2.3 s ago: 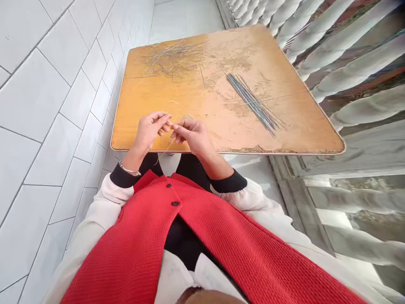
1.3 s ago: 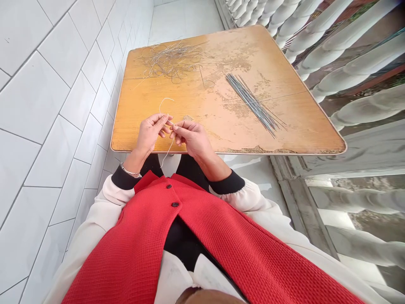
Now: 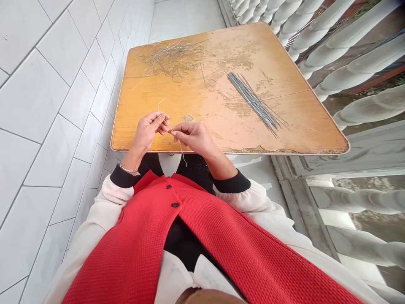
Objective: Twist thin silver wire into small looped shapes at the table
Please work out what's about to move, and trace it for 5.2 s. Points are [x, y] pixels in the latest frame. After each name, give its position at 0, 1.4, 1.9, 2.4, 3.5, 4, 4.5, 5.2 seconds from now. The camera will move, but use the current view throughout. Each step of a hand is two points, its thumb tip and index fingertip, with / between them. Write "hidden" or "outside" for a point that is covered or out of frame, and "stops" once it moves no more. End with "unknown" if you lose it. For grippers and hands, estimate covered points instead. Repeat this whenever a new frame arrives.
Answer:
left hand: [167, 111]/[168, 120] [172, 121]/[172, 122] [170, 115]/[171, 118] [169, 117]/[172, 119] [163, 111]/[167, 110] [169, 114]/[170, 116] [167, 105]/[168, 117] [167, 108]/[166, 118]
right hand: [170, 132]/[170, 137] [171, 131]/[171, 137] [169, 131]/[167, 134] [168, 130]/[169, 136] [165, 125]/[166, 127] [164, 128]/[165, 132] [166, 129]/[166, 133] [165, 137]/[165, 136]

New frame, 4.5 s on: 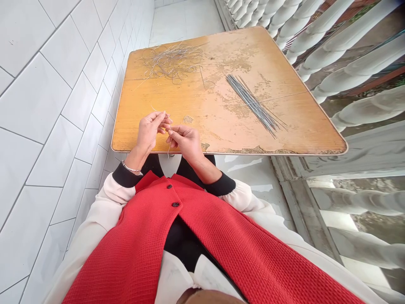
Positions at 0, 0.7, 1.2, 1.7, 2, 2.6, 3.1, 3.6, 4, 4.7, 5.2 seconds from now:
thin silver wire: [168, 127] [167, 130] [167, 127] [167, 127] [168, 128] [168, 129] [170, 127] [166, 131] [166, 133] [162, 136] [169, 132]
left hand: [167, 107]/[168, 118] [167, 109]/[166, 119] [167, 111]/[166, 122] [165, 111]/[165, 122] [168, 114]/[166, 121] [167, 124]/[166, 126] [168, 130]/[168, 127] [156, 101]/[166, 122] [160, 101]/[166, 123] [148, 97]/[161, 122] [167, 127]/[166, 129]
right hand: [166, 130]/[166, 134] [165, 138]/[165, 137] [175, 136]/[167, 139] [175, 131]/[171, 133] [178, 130]/[172, 134] [173, 132]/[171, 134] [175, 131]/[173, 134] [173, 137]/[168, 140] [173, 138]/[168, 141] [169, 140]/[165, 142] [173, 135]/[169, 139]

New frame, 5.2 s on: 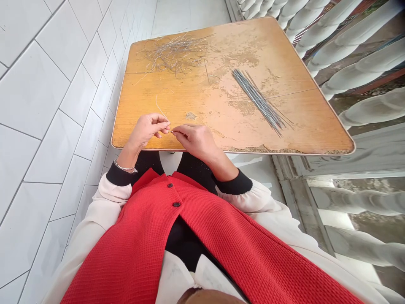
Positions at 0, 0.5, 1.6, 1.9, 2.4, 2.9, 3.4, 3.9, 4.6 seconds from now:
thin silver wire: [170, 128] [169, 128] [171, 125] [171, 125] [170, 124] [170, 124] [172, 124] [168, 122] [165, 122]
left hand: [169, 123]/[168, 125] [166, 124]/[166, 123] [169, 129]/[168, 125] [168, 129]/[167, 125] [169, 128]/[167, 125] [168, 126]/[168, 121] [173, 123]/[172, 123] [169, 108]/[173, 112] [166, 104]/[169, 110]
right hand: [175, 131]/[170, 135] [179, 128]/[175, 132] [181, 123]/[179, 124] [182, 123]/[179, 125] [186, 119]/[183, 121] [187, 119]/[182, 121] [177, 128]/[174, 131] [176, 131]/[169, 131] [176, 133]/[169, 135]

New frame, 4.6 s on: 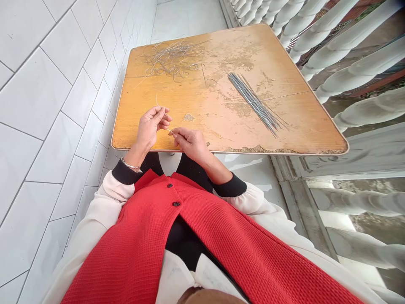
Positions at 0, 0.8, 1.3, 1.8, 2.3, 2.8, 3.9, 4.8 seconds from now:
thin silver wire: [165, 123] [161, 120] [164, 123] [164, 122] [166, 124] [168, 124] [172, 123] [174, 128]
left hand: [165, 106]/[167, 113] [161, 108]/[165, 111] [163, 112]/[165, 117] [165, 115]/[166, 122] [166, 114]/[166, 121] [166, 114]/[169, 120] [169, 119]/[170, 123] [174, 129]/[174, 131]
right hand: [174, 135]/[168, 137] [173, 137]/[166, 140] [174, 136]/[167, 138] [184, 128]/[177, 132] [191, 116]/[187, 120] [175, 125]/[178, 130] [183, 124]/[178, 126] [180, 126]/[178, 130]

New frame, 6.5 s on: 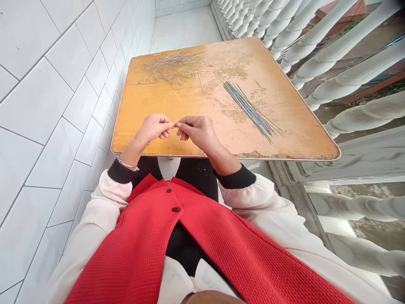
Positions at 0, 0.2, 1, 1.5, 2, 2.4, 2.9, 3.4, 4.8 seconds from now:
left hand: [171, 126]/[171, 129] [172, 127]/[171, 130] [168, 124]/[169, 127] [175, 136]/[176, 132] [168, 128]/[170, 133] [172, 133]/[168, 131] [171, 131]/[168, 130] [170, 133]/[171, 130] [170, 127]/[172, 134]

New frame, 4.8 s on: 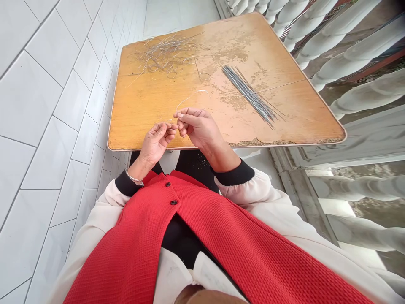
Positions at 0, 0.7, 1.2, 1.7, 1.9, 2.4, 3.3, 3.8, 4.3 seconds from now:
thin silver wire: [175, 117] [171, 123] [170, 124] [168, 117] [168, 117] [172, 122] [166, 115] [167, 116] [173, 119]
left hand: [166, 120]/[169, 126] [166, 123]/[168, 130] [172, 122]/[170, 124] [169, 106]/[167, 114] [168, 105]/[167, 113] [175, 120]/[171, 122] [168, 109]/[168, 111] [169, 108]/[170, 111] [176, 112]/[175, 118]
right hand: [171, 115]/[175, 118] [170, 125]/[171, 122] [166, 138]/[167, 137] [168, 137]/[166, 136] [166, 137]/[166, 136] [171, 133]/[172, 134] [168, 130]/[169, 132] [167, 133]/[168, 132] [168, 128]/[171, 136]

